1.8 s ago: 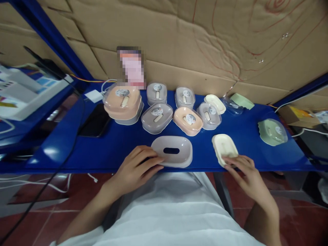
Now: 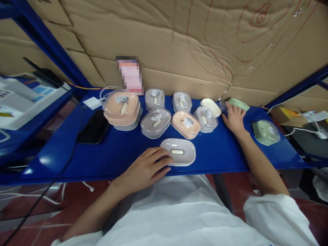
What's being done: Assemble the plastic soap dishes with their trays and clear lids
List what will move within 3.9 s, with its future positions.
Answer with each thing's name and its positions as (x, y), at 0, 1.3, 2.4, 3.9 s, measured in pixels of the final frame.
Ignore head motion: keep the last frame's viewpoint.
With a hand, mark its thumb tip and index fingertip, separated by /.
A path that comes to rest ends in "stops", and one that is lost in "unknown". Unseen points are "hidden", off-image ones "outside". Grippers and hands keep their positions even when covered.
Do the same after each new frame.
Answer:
gray slotted soap dish: (178, 152) (173, 151) (175, 148) (199, 99)
clear lid with sticker: (227, 108) (175, 155) (174, 145) (200, 97)
left hand: (168, 167)/(173, 162) (165, 161)/(171, 151) (166, 159)/(169, 144) (166, 165)/(171, 158)
right hand: (223, 114)/(226, 103) (189, 177)/(185, 152) (189, 159)/(183, 148) (230, 133)/(232, 121)

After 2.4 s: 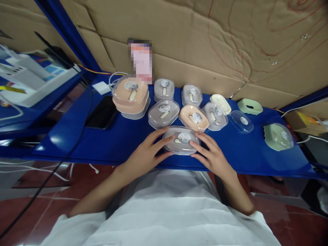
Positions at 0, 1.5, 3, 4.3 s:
gray slotted soap dish: (181, 142) (212, 94) stops
clear lid with sticker: (181, 139) (213, 92) stops
cream soap tray: (221, 104) (221, 104) (180, 147) (181, 145)
green slotted soap dish: (250, 106) (250, 106) (249, 104) (182, 145)
clear lid with sticker: (241, 121) (241, 124) (237, 134) (237, 134)
left hand: (171, 152)/(176, 138) (171, 158)/(176, 152) (171, 159)/(179, 155) (170, 156)/(176, 148)
right hand: (194, 155)/(190, 143) (239, 133)/(243, 121) (249, 103)/(239, 100) (207, 147)/(206, 133)

